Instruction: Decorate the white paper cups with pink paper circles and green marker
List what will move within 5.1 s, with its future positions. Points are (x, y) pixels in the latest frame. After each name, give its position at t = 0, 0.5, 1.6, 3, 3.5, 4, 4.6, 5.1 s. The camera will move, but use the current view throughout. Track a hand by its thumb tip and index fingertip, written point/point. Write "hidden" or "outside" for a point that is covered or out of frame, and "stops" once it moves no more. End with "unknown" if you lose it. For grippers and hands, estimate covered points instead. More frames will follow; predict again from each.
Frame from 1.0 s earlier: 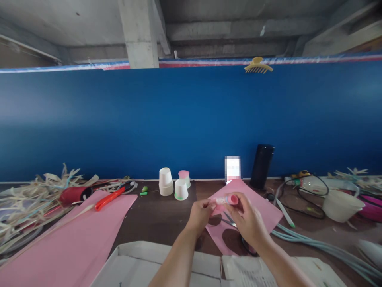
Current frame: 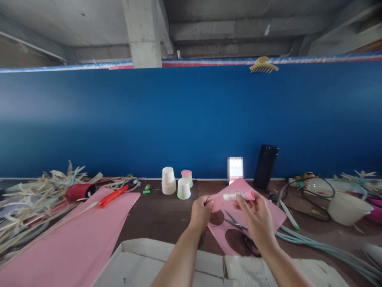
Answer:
pink and white glue stick: (238, 196) (235, 197) (232, 199) (233, 216) hidden hidden hidden hidden
pink paper circle: (215, 203) (218, 205) (224, 213) (212, 202) (224, 212) (224, 214) (227, 216) (227, 218)
left hand: (212, 202)/(216, 200) (213, 204)/(217, 205) (219, 208)/(215, 215) (209, 198)/(212, 198) (220, 204)/(221, 208) (221, 204)/(221, 211) (225, 207)/(227, 210) (224, 208)/(227, 206)
right hand: (238, 197)/(242, 194) (235, 200)/(240, 196) (232, 202)/(235, 199) (233, 214)/(237, 212) (230, 203)/(229, 207) (229, 205)/(229, 209) (230, 205)/(232, 211) (230, 206)/(233, 214)

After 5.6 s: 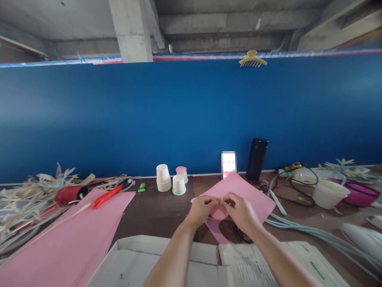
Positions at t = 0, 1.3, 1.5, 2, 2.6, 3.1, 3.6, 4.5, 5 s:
pink and white glue stick: hidden hidden hidden (226, 209) (226, 209) (226, 209) (226, 209) (225, 210) (201, 171)
pink paper circle: (220, 211) (218, 209) (219, 209) (211, 196) (216, 194) (215, 188) (202, 186) (198, 185) (174, 179)
left hand: (218, 200)/(221, 202) (215, 200)/(220, 201) (216, 199)/(221, 203) (209, 195)/(212, 195) (205, 194)/(210, 186) (214, 192)/(211, 194) (201, 188)/(201, 191) (197, 187)/(198, 190) (176, 181)/(177, 182)
right hand: (222, 200)/(225, 206) (219, 199)/(217, 198) (221, 199)/(218, 198) (227, 190)/(227, 197) (224, 192)/(227, 197) (220, 194)/(218, 200) (235, 185)/(232, 189) (233, 215)/(232, 210) (206, 172)/(207, 174)

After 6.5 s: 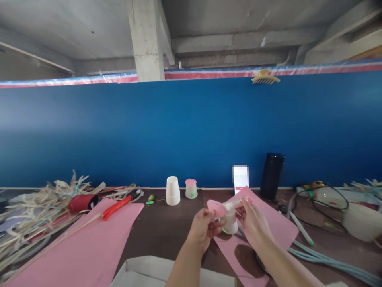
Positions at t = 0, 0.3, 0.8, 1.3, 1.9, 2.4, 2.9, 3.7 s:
pink and white glue stick: (237, 204) (251, 212) (269, 209) (269, 209) (257, 212) stops
pink paper circle: (216, 209) (215, 211) (208, 206) (211, 202) (221, 205) (225, 207) (226, 208) (230, 208)
white paper cup with green rim: (230, 221) (233, 226) (234, 226) (234, 226) (233, 226) (236, 229) stops
left hand: (216, 210)/(211, 214) (215, 210)/(209, 214) (207, 209)/(202, 208) (214, 212)/(216, 208) (238, 231)/(226, 214) (238, 232)/(230, 217) (238, 234)/(231, 218) (240, 235)/(235, 219)
right hand: (241, 196)/(238, 202) (252, 206)/(249, 207) (260, 206)/(258, 206) (255, 211)/(255, 202) (247, 216)/(243, 208) stops

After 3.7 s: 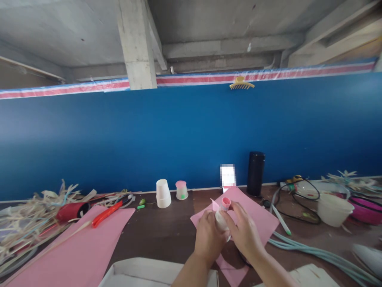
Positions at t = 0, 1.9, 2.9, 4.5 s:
pink and white glue stick: (225, 206) (244, 200) (246, 200) (238, 231)
pink paper circle: (215, 206) hidden (220, 208) (219, 213)
right hand: (226, 211)/(224, 203) (243, 199)/(242, 199) (247, 200)/(246, 198) (238, 212)/(238, 206)

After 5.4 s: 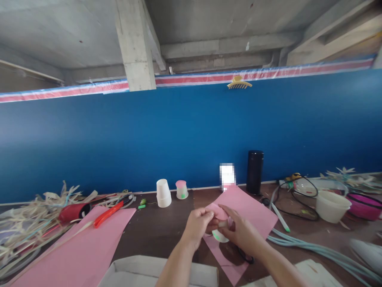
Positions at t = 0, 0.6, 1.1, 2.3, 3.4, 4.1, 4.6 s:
left hand: (215, 211)/(218, 215) (216, 214)/(217, 218) (215, 218)/(217, 217) (207, 207)/(211, 206) (212, 219)/(220, 209) (223, 219)/(216, 204) (222, 220)/(218, 205)

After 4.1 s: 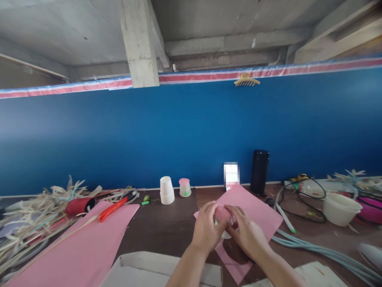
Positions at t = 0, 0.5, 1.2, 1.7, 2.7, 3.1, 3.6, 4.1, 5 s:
left hand: (228, 218)/(221, 202) (227, 218)/(222, 204) (226, 217)/(222, 205) (227, 217)/(222, 203) (223, 227)/(213, 198) (222, 227)/(222, 204) (222, 223)/(221, 203) stops

